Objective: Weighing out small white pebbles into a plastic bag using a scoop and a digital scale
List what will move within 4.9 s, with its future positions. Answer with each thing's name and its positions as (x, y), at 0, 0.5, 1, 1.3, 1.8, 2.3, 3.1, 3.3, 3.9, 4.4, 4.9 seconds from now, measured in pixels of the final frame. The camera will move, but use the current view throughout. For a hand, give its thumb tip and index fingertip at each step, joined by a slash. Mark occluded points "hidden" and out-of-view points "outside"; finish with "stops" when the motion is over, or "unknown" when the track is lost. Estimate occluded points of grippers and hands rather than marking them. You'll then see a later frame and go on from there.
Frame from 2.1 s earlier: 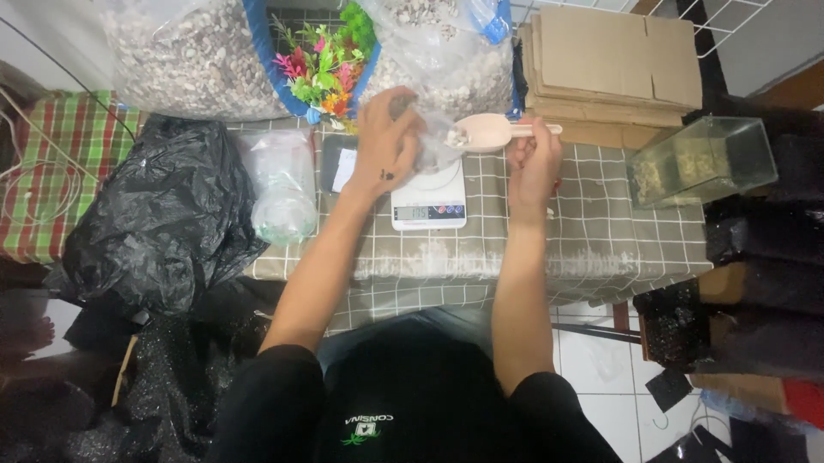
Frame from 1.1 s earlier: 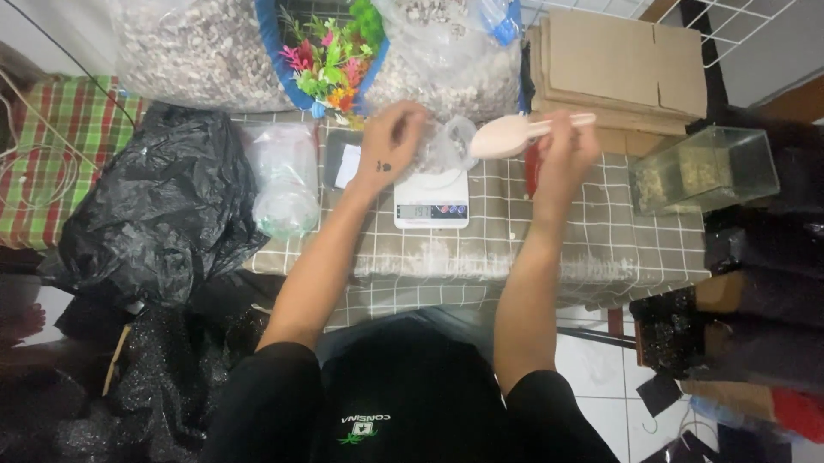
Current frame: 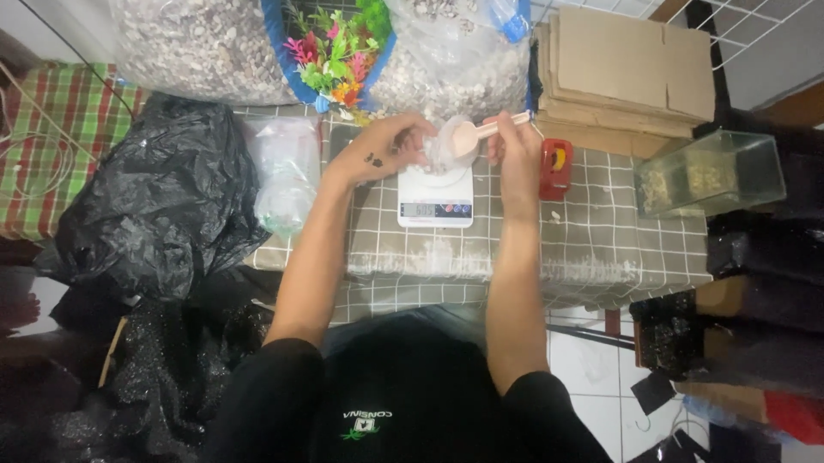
pale pink plastic scoop: (470, 135) (498, 132) (492, 134) (493, 134) (512, 45) (528, 93) (495, 142) (488, 140) (503, 130) (531, 97) (520, 69)
left hand: (429, 158)/(434, 134) (428, 128)/(431, 116) (440, 127)/(432, 124) (436, 134)/(438, 127) (427, 111)/(437, 100) (389, 83)/(396, 78) (427, 125)/(425, 123) (423, 130)/(429, 125) (423, 133)/(435, 118) (410, 108)/(421, 80) (387, 85)/(396, 74)
right hand: (502, 112)/(486, 121) (540, 118)/(520, 122) (542, 125)/(519, 131) (546, 127)/(524, 130) (540, 61)/(545, 46) (576, 90)/(561, 92) (528, 117)/(515, 133) (525, 115)/(510, 130) (552, 119)/(529, 127) (580, 100)/(570, 99) (554, 75)/(550, 70)

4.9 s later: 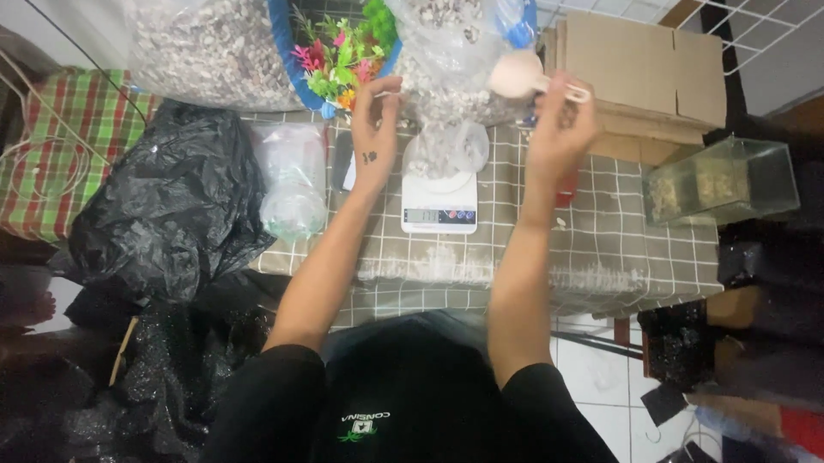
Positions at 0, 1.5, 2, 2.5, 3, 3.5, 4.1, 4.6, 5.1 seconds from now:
pale pink plastic scoop: (524, 77) (507, 135) (532, 138) (518, 36) (538, 111) (501, 140) (479, 141) (513, 142) (521, 145)
left hand: (390, 94)/(399, 83) (425, 125)/(430, 123) (410, 93)/(416, 89) (399, 98)/(406, 91) (401, 97)/(407, 90) (427, 149)/(448, 122) (431, 144)/(446, 127) (418, 121)/(437, 114) (405, 113)/(420, 98)
right hand: (558, 84)/(554, 78) (555, 126)/(530, 129) (594, 135)/(566, 133) (523, 51)/(522, 34) (591, 111)/(571, 108) (540, 119)/(521, 130) (518, 121)/(496, 134) (571, 132)/(542, 136) (584, 143)/(552, 146)

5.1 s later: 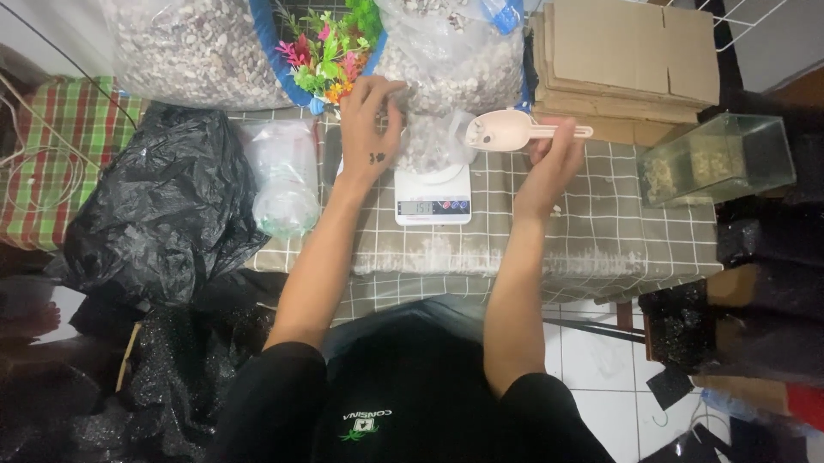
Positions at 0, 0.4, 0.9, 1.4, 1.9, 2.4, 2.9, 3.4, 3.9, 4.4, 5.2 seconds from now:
pale pink plastic scoop: (510, 130) (512, 119) (511, 25) (549, 80) (543, 86) (540, 101) (541, 115) (477, 125) (475, 124) (466, 127) (498, 125)
small clear plastic bag of pebbles: (434, 141) (434, 141) (448, 139) (432, 131) (447, 132) (447, 135) (449, 135) (442, 146) (441, 139) (437, 141) (449, 143)
left hand: (392, 103)/(405, 87) (391, 102)/(404, 85) (433, 132)/(448, 110) (434, 84)/(444, 83) (438, 94)/(440, 70) (422, 87)/(432, 83) (442, 94)/(450, 93) (451, 103)/(453, 113) (422, 120)/(422, 115) (419, 132)/(426, 119) (429, 143)/(471, 121)
right hand: (573, 124)/(542, 128) (575, 116)/(549, 125) (521, 47)/(524, 27) (581, 99)/(577, 87) (578, 105)/(572, 92) (598, 111)/(579, 105) (608, 115)/(580, 116) (520, 105)/(504, 117) (506, 104)/(493, 114) (511, 102)/(492, 111) (549, 116)/(522, 122)

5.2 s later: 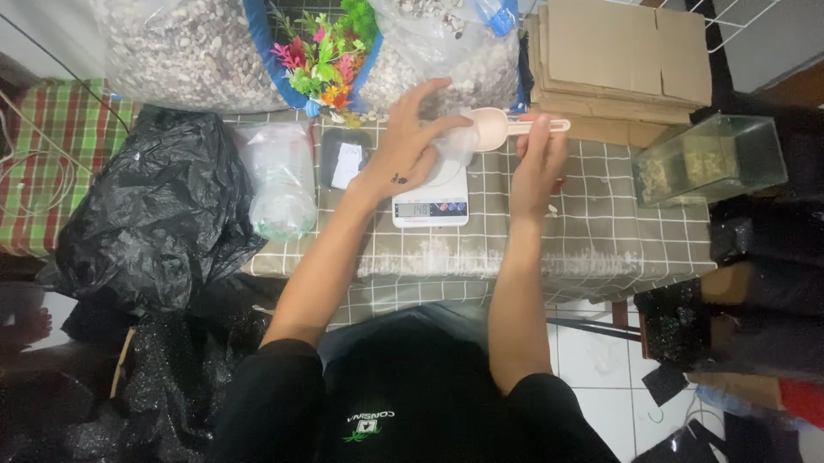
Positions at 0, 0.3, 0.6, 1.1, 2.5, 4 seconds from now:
pale pink plastic scoop: (496, 129) (510, 125) (538, 52) (509, 49) outside hidden
small clear plastic bag of pebbles: (445, 145) (440, 142) (440, 142) (440, 142) (440, 142) (454, 109)
left hand: (426, 146)/(468, 125) (416, 117)/(445, 96) (343, 85)/(342, 57) (348, 85)/(345, 56) outside (426, 136)/(439, 128)
right hand: (546, 120)/(519, 125) (571, 120)/(545, 125) (587, 67)/(583, 55) (547, 66)/(538, 55) outside (491, 96)/(488, 75)

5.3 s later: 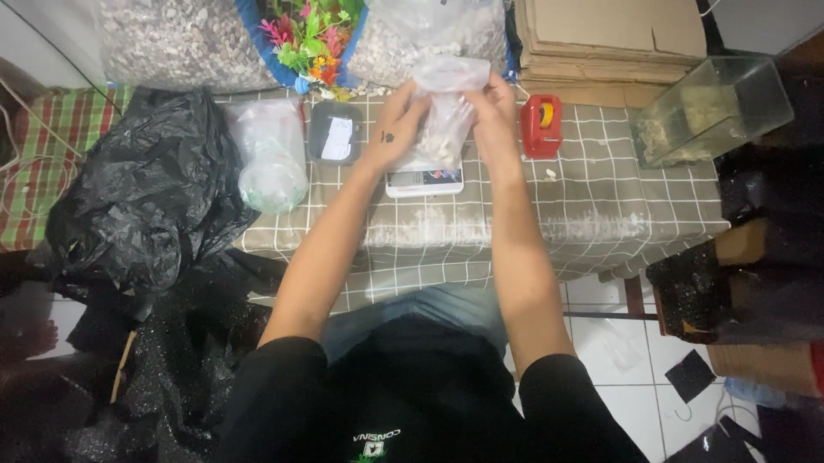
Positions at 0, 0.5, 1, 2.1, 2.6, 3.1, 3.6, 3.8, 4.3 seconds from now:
small clear plastic bag of pebbles: (442, 118) (440, 137) (433, 143) (440, 119) (434, 124) (431, 134) stops
left hand: (428, 93)/(445, 83) (438, 103)/(446, 103) (436, 109)/(434, 105) (423, 78)/(438, 77) (424, 81)/(437, 90) (430, 89)/(444, 94) (432, 86)/(441, 98) stops
right hand: (460, 85)/(476, 66) (466, 84)/(461, 92) (445, 104)/(441, 100) (518, 64)/(524, 49) (466, 75)/(465, 81) (460, 77)/(455, 81) (458, 84)/(467, 78) (451, 96)/(446, 84) (454, 86)/(447, 69)

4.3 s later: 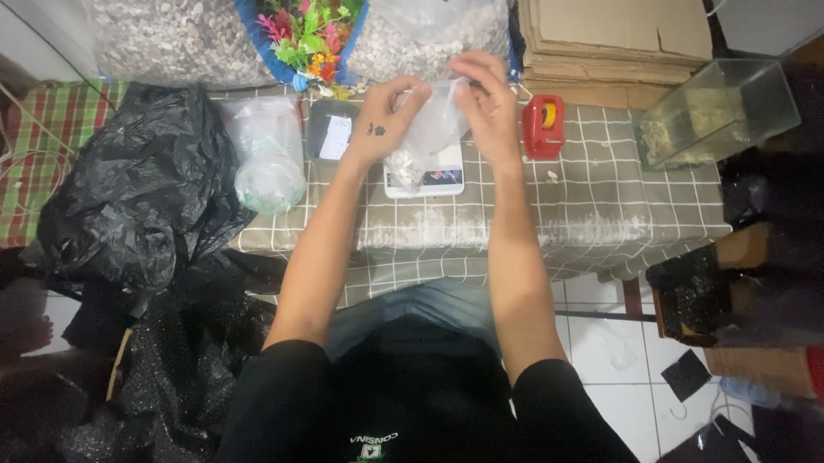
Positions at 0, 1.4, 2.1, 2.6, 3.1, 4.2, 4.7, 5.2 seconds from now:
small clear plastic bag of pebbles: (429, 132) (439, 114) (433, 115) (435, 131) (444, 140) (450, 96) (438, 107) (443, 98)
left hand: (427, 86)/(436, 97) (443, 92)/(423, 36) (413, 69)/(406, 80) (392, 48)/(405, 60) (417, 104)/(437, 84) (434, 92)/(428, 72) (394, 56)/(395, 43) (407, 53)/(394, 22)
right hand: (454, 86)/(448, 68) (454, 78)/(473, 41) (471, 76)/(465, 73) (448, 95)/(440, 90) (444, 98)/(437, 96) (469, 75)/(461, 71) (462, 81)/(457, 78) (460, 77)/(483, 33)

